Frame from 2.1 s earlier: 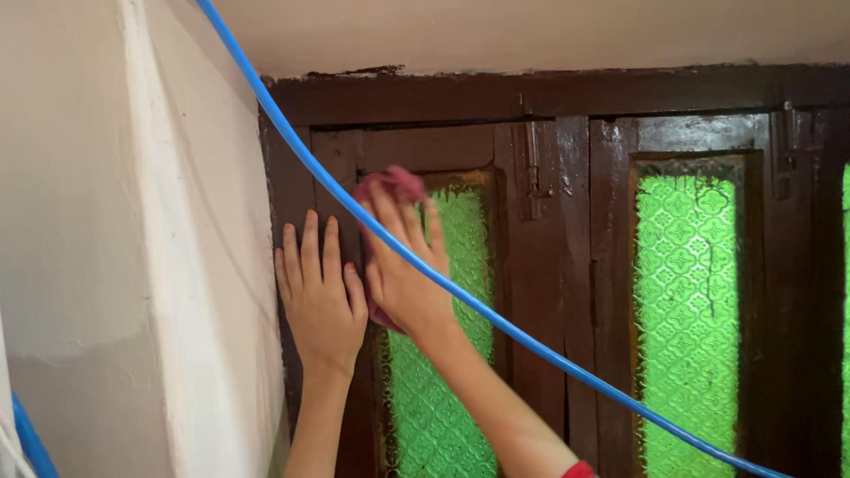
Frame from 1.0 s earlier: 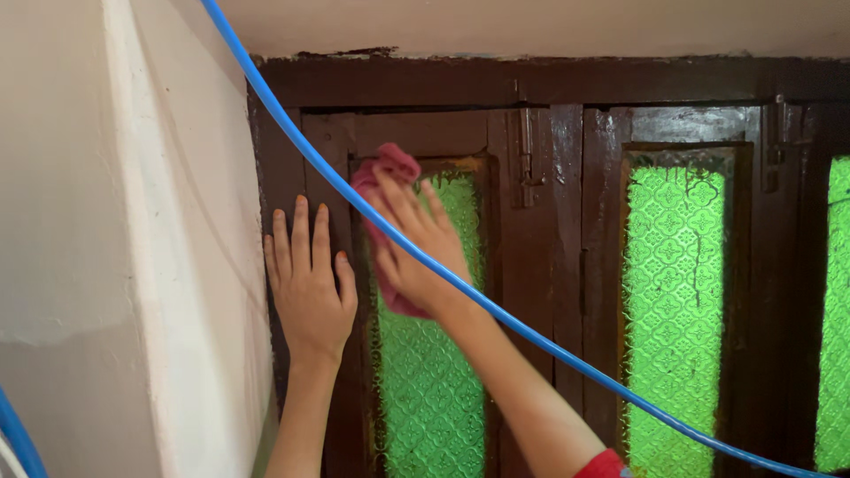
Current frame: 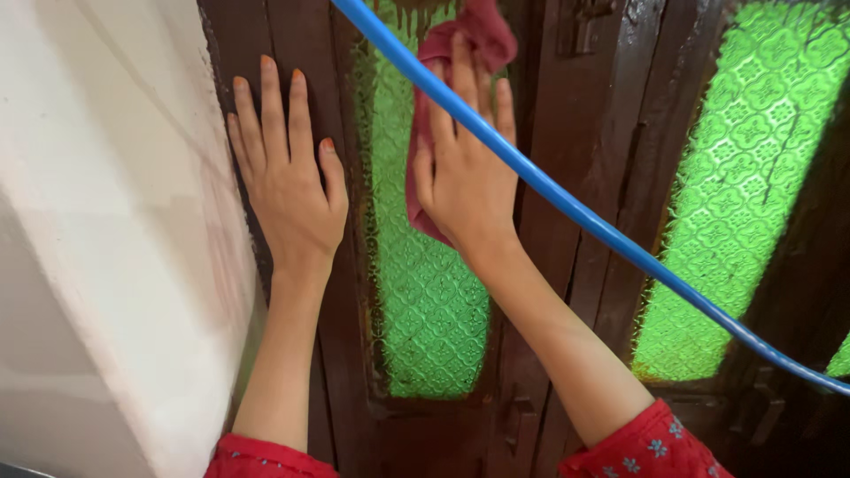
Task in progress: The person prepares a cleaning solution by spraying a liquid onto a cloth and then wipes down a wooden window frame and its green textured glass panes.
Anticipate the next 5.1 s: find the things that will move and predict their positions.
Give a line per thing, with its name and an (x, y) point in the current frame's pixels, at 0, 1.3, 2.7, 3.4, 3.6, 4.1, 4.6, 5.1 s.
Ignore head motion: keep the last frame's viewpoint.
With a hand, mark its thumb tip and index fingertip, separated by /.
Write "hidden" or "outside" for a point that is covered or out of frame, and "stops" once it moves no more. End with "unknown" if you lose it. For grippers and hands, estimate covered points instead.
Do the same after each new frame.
pink cloth: (445, 100) hidden (486, 233) (419, 54) (357, 103) (375, 296) (490, 392) (771, 422)
left hand: (324, 143)/(295, 75) (332, 303)/(315, 248) (350, 289)/(339, 242) (347, 216)/(327, 166) (336, 221)/(321, 178) (331, 250)/(337, 225) (429, 337)/(441, 313) (638, 466)/(651, 443)

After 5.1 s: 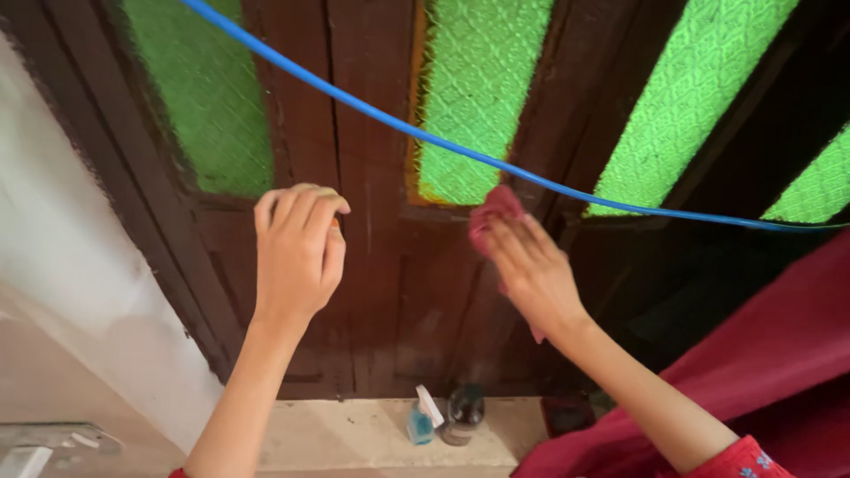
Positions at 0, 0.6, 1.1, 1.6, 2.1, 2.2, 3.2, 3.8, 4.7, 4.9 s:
pink cloth: (502, 232) (649, 161) (718, 91) outside outside outside outside outside outside outside
left hand: (332, 226)/(343, 209) (426, 197)/(443, 157) (553, 129)/(591, 72) (664, 30)/outside (658, 29)/outside (657, 30)/outside outside outside outside outside
right hand: (508, 271)/(490, 232) (642, 172)/(652, 138) (689, 98)/(740, 59) outside outside outside outside outside outside outside

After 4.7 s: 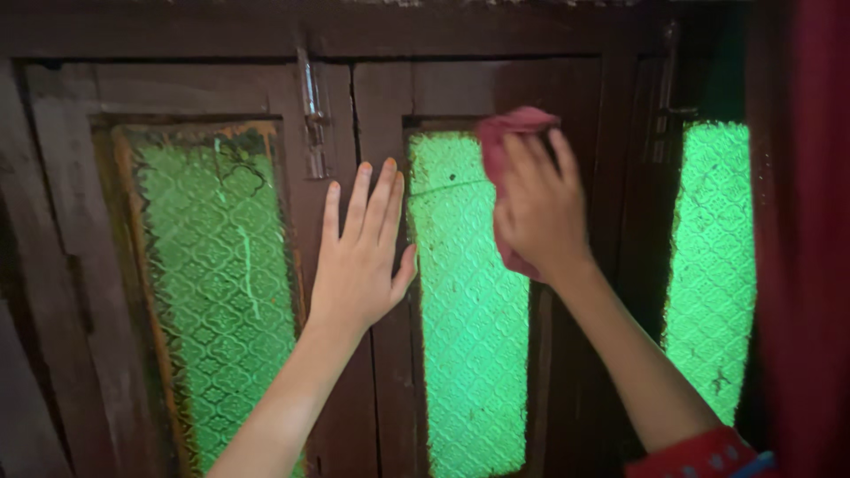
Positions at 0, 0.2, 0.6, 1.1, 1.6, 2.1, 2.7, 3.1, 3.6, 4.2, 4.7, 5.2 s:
pink cloth: (510, 166) (522, 167) (456, 240) (510, 186) (444, 309) (480, 300) (436, 332) (472, 395) (516, 261) (463, 471) outside outside
left hand: (414, 248)/(394, 175) (413, 248)/(394, 176) (412, 248)/(394, 179) (407, 254)/(393, 188) (403, 272)/(394, 212) (406, 340)/(398, 283) (405, 342)/(397, 284) (406, 341)/(398, 285) (406, 341)/(398, 283) (410, 338)/(401, 281) (418, 447)/(395, 382) outside/(405, 423)
right hand: (502, 195)/(509, 167) (507, 199)/(521, 157) (450, 282)/(452, 231) (476, 232)/(510, 178) (447, 354)/(445, 310) (479, 335)/(481, 296) (441, 375)/(438, 330) (485, 426)/(473, 399) (486, 303)/(521, 251) outside/(453, 467) outside outside

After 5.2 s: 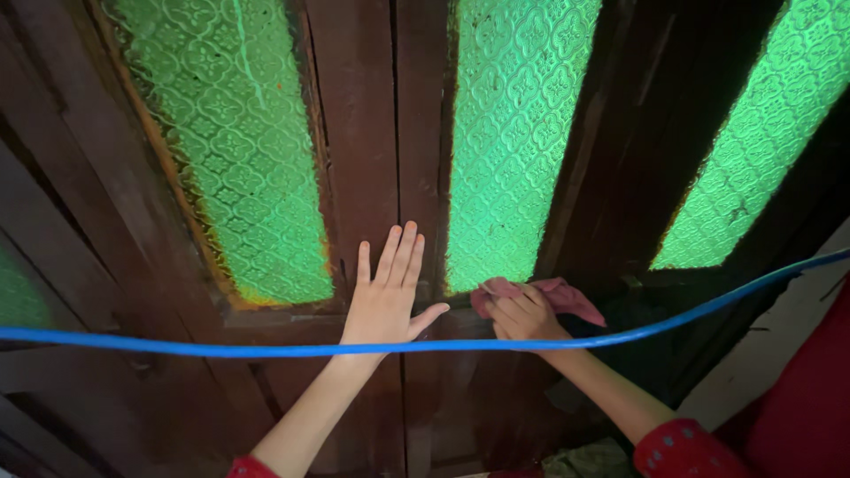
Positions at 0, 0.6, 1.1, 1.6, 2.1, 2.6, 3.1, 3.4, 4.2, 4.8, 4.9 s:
pink cloth: (525, 297) (524, 299) (507, 310) (511, 308) (531, 296) (519, 72) outside outside (461, 287) (500, 296) (500, 301)
left hand: (449, 311)/(418, 239) (444, 331)/(410, 249) (437, 322)/(411, 245) (437, 320)/(411, 247) (437, 320)/(410, 247) (407, 205)/(379, 134) (417, 155)/(383, 69) (424, 137)/(398, 42) (429, 140)/(404, 34) (351, 252)/(335, 185) (284, 282)/(258, 219)
right hand: (493, 317)/(485, 302) (491, 314)/(489, 310) (470, 329)/(462, 318) (473, 325)/(464, 314) (499, 312)/(492, 300) (486, 128)/(522, 67) outside outside (494, 295)/(464, 281) (489, 318)/(479, 306) (489, 313)/(481, 300)

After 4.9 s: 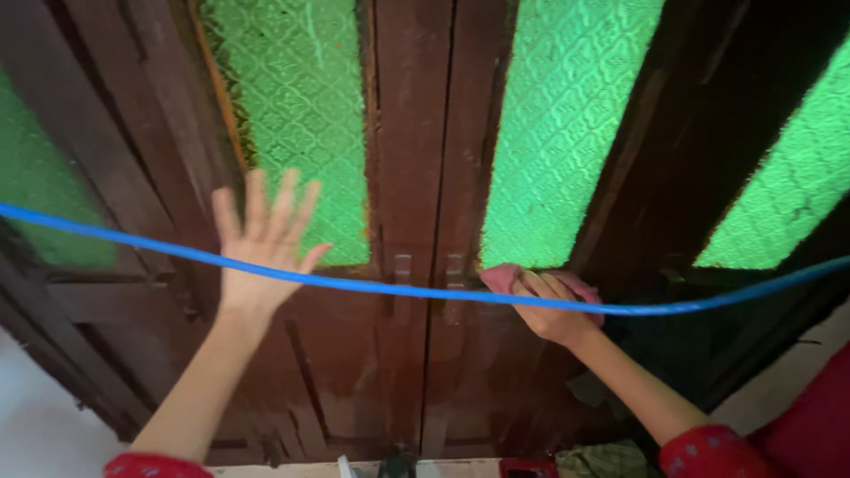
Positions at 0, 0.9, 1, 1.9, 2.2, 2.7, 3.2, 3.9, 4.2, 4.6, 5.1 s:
pink cloth: (534, 285) (386, 310) (377, 307) (322, 276) (309, 264) (363, 286) (308, 286) (306, 271) (306, 273) (304, 277) (186, 289)
left hand: (331, 243)/(314, 181) (279, 271)/(265, 220) (284, 276)/(273, 228) (286, 277)/(267, 237) (267, 289)/(244, 240) (280, 301)/(253, 244) (298, 314)/(259, 246) (288, 311)/(255, 248) (273, 309)/(259, 254) (268, 305)/(258, 258) (84, 293)/(30, 244)
right hand: (521, 297)/(515, 282) (355, 303)/(353, 276) (346, 305)/(344, 279) (317, 312)/(304, 281) (298, 289)/(283, 263) (359, 311)/(347, 287) (297, 307)/(285, 281) (288, 299)/(279, 282) (292, 297)/(282, 280) (289, 297)/(278, 278) (173, 328)/(161, 301)

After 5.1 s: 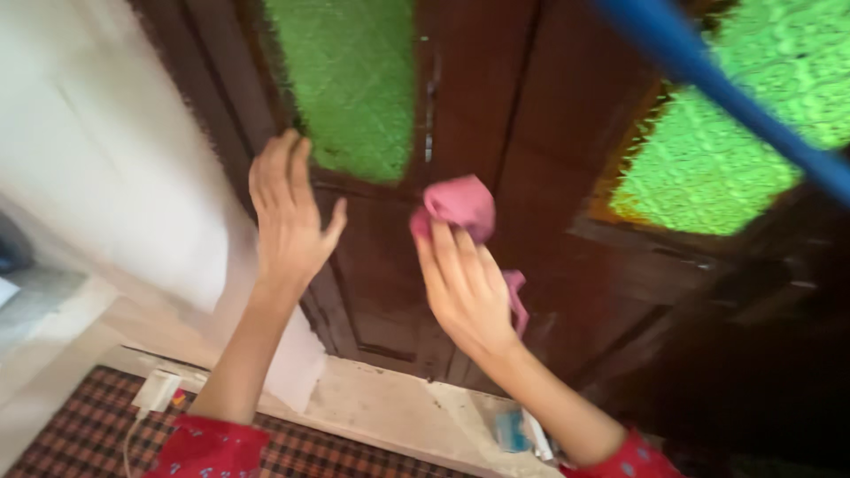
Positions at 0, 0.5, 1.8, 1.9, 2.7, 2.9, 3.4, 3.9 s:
pink cloth: (461, 223) (362, 196) (375, 185) (410, 196) (383, 188) (399, 196) (392, 199) (405, 198)
left hand: (344, 206)/(311, 144) (314, 235)/(287, 154) (314, 232)/(290, 162) (314, 232)/(291, 163) (314, 233)/(291, 165) (314, 232)/(291, 165) (311, 233)/(285, 165) (318, 234)/(293, 169)
right hand: (442, 266)/(434, 233) (343, 220)/(340, 184) (364, 213)/(357, 183) (393, 215)/(388, 192) (363, 215)/(360, 185) (379, 214)/(380, 196) (377, 220)/(376, 194) (380, 212)/(382, 193)

